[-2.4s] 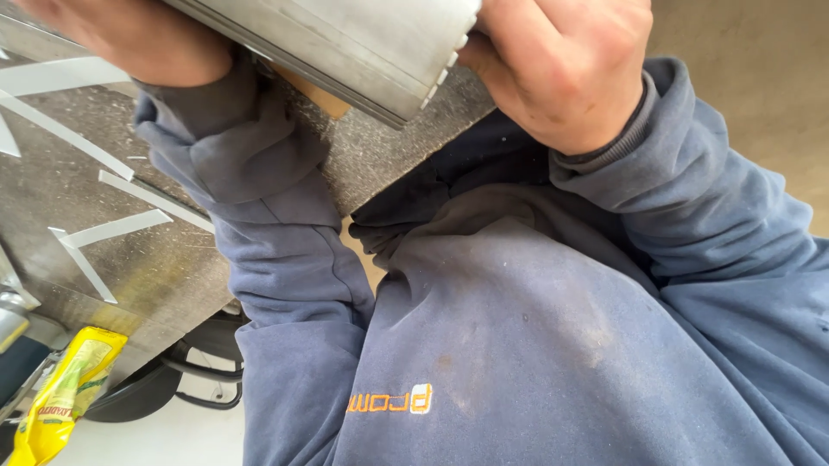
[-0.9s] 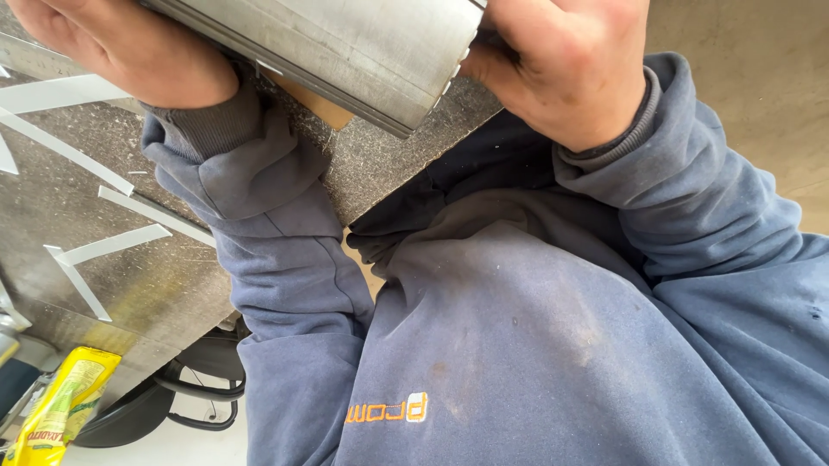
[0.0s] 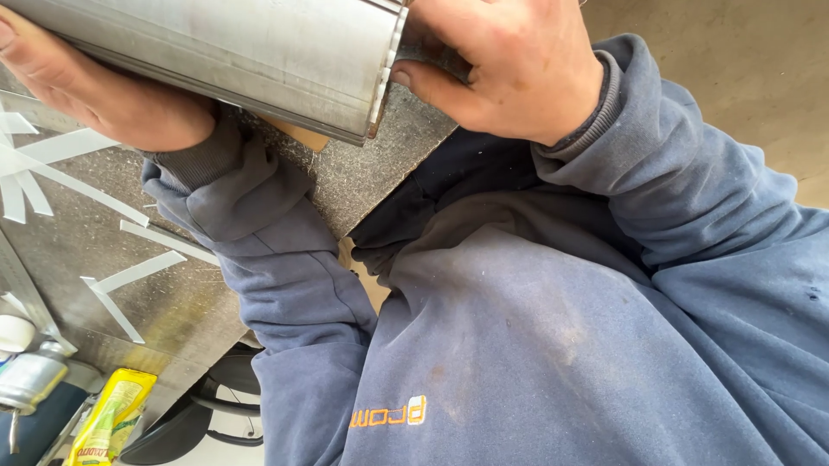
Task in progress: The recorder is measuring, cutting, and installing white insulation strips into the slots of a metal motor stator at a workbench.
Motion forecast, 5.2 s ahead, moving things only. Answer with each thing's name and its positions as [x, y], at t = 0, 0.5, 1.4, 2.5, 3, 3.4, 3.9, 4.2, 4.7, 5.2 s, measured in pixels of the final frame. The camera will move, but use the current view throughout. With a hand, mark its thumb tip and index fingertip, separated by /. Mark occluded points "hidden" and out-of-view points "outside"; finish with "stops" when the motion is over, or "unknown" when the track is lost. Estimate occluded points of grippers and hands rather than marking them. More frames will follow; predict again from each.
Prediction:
metal motor stator: [227, 54] [215, 63] [187, 101] [194, 61] [181, 86] [153, 71] [34, 255] stops
white insulation strip: [170, 242] [170, 242] [170, 242] [170, 242] [170, 242] [170, 242] [170, 242] [170, 242] [218, 275] [222, 262]
left hand: [99, 32]/[0, 48] [117, 36]/outside [113, 99]/[12, 116] outside [10, 125]/outside unknown
right hand: [403, 73]/[397, 16] [405, 81]/[394, 27] [368, 126]/[389, 86] [342, 65]/outside [300, 45]/outside [248, 52]/outside [344, 295]/[332, 306] [281, 387]/[262, 400] [247, 405]/[215, 422] [214, 400]/[182, 394]

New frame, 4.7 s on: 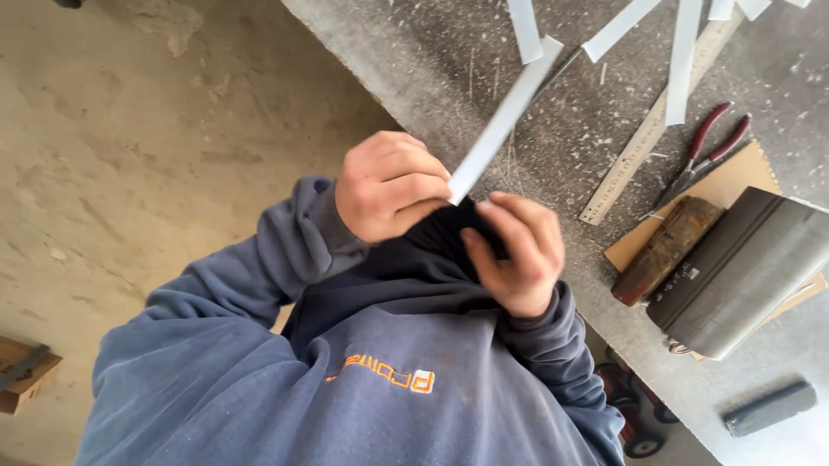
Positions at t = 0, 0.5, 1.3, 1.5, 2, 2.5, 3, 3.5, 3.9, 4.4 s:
white insulation strip: [504, 120] [545, 162] [549, 223] [551, 238] [553, 272] [553, 311] [543, 318] stops
copper-handled scissors: [681, 347] [681, 347] [681, 347] [681, 347] [681, 347] [651, 333] [623, 349] [512, 339] stops
left hand: [446, 197]/[447, 187] [550, 246]/[561, 234] [597, 324]/[606, 328] [623, 312]/[648, 331] [640, 316]/[644, 320] [632, 334]/[621, 333] [617, 339]/[608, 338] [609, 339]/[602, 336] [612, 335]/[608, 333] [607, 336]/[599, 332]
right hand: [477, 224]/[490, 203] [520, 212]/[545, 182] [506, 290]/[524, 288] [514, 297]/[520, 287] [637, 340]/[656, 330] [681, 355]/[668, 362] [629, 374]/[637, 371] [515, 388]/[525, 353] stops

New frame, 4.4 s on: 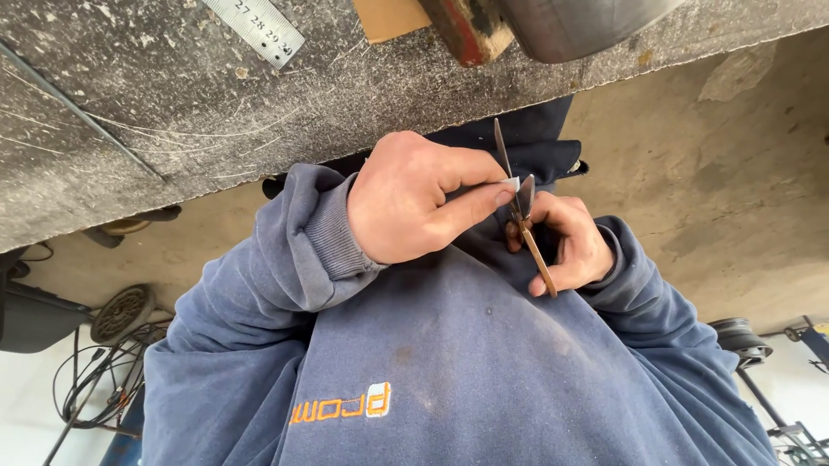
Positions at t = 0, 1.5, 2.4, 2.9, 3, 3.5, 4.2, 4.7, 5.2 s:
white insulation strip: [509, 184] [504, 187] [505, 191] [500, 192] [485, 185] [464, 184] [468, 187] [463, 187] [459, 191]
copper-handled scissors: [521, 217] [515, 224] [512, 222] [562, 209] [670, 185] [484, 223] [483, 221] stops
left hand: [505, 196]/[504, 193] [492, 203]/[492, 201] [495, 209]/[497, 208] [489, 211]/[486, 208] [472, 210]/[476, 203] [445, 209]/[444, 208] [444, 219]/[445, 216] [438, 218]/[444, 216] [431, 224]/[436, 221]
right hand: [536, 298]/[522, 230] [534, 298]/[513, 228] [519, 290]/[507, 233] [549, 277]/[553, 208] [606, 272]/[607, 186] [494, 296]/[494, 226] [493, 289]/[494, 231] [492, 288]/[492, 230] [490, 281]/[492, 226]

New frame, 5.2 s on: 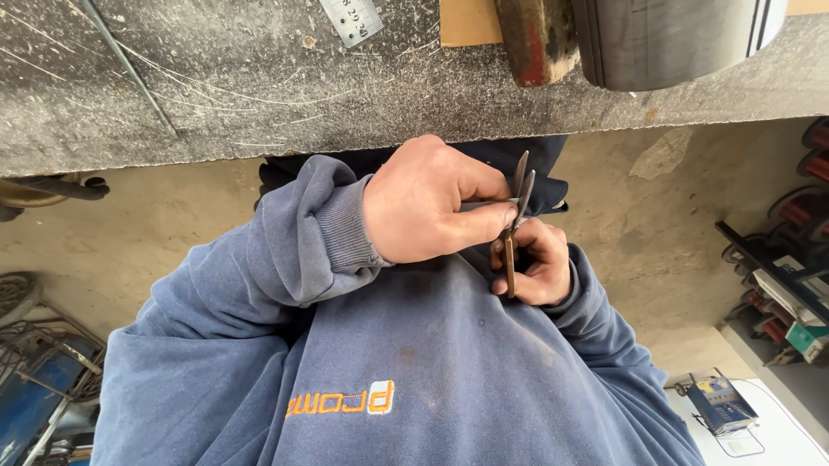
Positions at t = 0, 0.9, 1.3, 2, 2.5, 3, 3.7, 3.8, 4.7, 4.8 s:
white insulation strip: [508, 201] [154, 153] [179, 119] [240, 59] stops
steel ruler: [351, 19] [351, 19] [351, 19] [354, 2] outside outside stops
thin metal rod: [131, 67] [131, 67] [131, 67] [131, 67] [131, 67] [131, 67] [68, 20] [117, 19] [510, 11] [510, 24]
left hand: [507, 217]/[501, 219] [297, 106]/[298, 39] [332, 102]/[329, 47] [364, 122]/[322, 33] [353, 102]/[337, 28] [358, 102]/[338, 33] [357, 116]/[330, 63] [358, 115]/[333, 53] [355, 114]/[341, 39] [355, 115]/[339, 42]
right hand: [499, 293]/[505, 244] [765, 121]/[785, 111] [506, 178]/[513, 150] [412, 183]/[383, 179] [378, 167]/[346, 153] [365, 129]/[343, 105] outside outside [403, 5]/[422, 5] [408, 7]/[426, 6]

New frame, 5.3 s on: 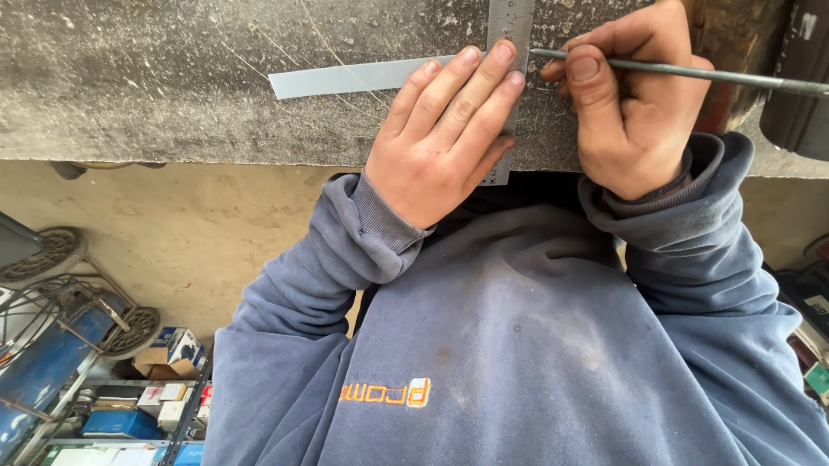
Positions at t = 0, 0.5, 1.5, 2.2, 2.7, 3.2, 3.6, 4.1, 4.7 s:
white insulation strip: [386, 75] [386, 75] [386, 75] [386, 75] [386, 75] [386, 75] [386, 75] [386, 75] [322, 105]
steel ruler: [510, 32] [510, 32] [510, 32] [510, 32] [510, 32] [510, 32] [510, 32] [510, 32] [468, 76]
thin metal rod: [684, 71] [679, 79] [672, 96] [667, 104] [627, 128] [589, 157] [607, 132] [597, 143] [505, 161]
right hand: [582, 56]/[592, 54] [577, 59]/[583, 61] [570, 61]/[571, 56] [576, 73]/[567, 60] [559, 90]/[560, 80] [541, 107]/[543, 92] [545, 95]/[545, 74] [535, 93]/[535, 79] [476, 142]/[475, 116]

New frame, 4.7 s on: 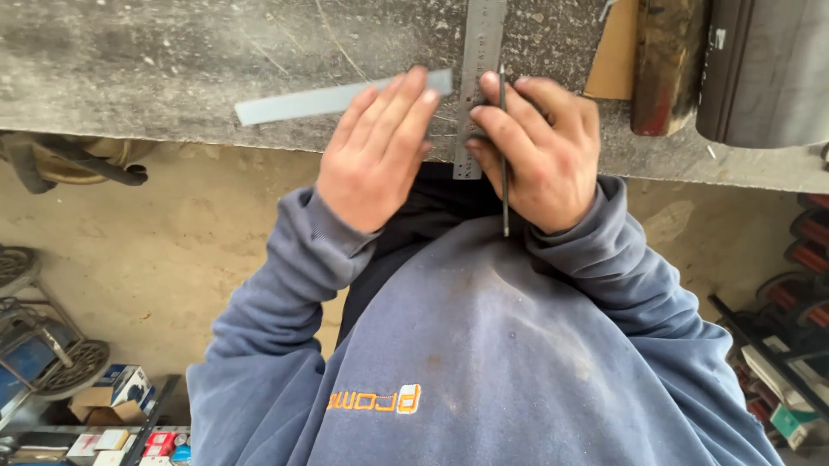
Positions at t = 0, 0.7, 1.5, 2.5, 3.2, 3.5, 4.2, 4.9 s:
white insulation strip: [337, 100] [358, 170] [437, 139] [606, 205] [586, 227] [621, 233] [539, 249] [555, 245]
steel ruler: [478, 71] outside stops
thin metal rod: [504, 151] outside stops
left hand: [429, 143]/[434, 97] [437, 195]/[437, 165] [504, 197]/[518, 178] [537, 204]/[546, 191] [486, 198]/[499, 193] [504, 197]/[507, 196] [546, 246]/[560, 225] [550, 241]/[553, 226]
right hand: [479, 134]/[481, 107] [491, 176]/[498, 144] [525, 184]/[543, 174] [617, 237]/[625, 211] [608, 236]/[624, 217] [595, 225]/[605, 197] [553, 242]/[575, 226] [553, 240]/[564, 217]

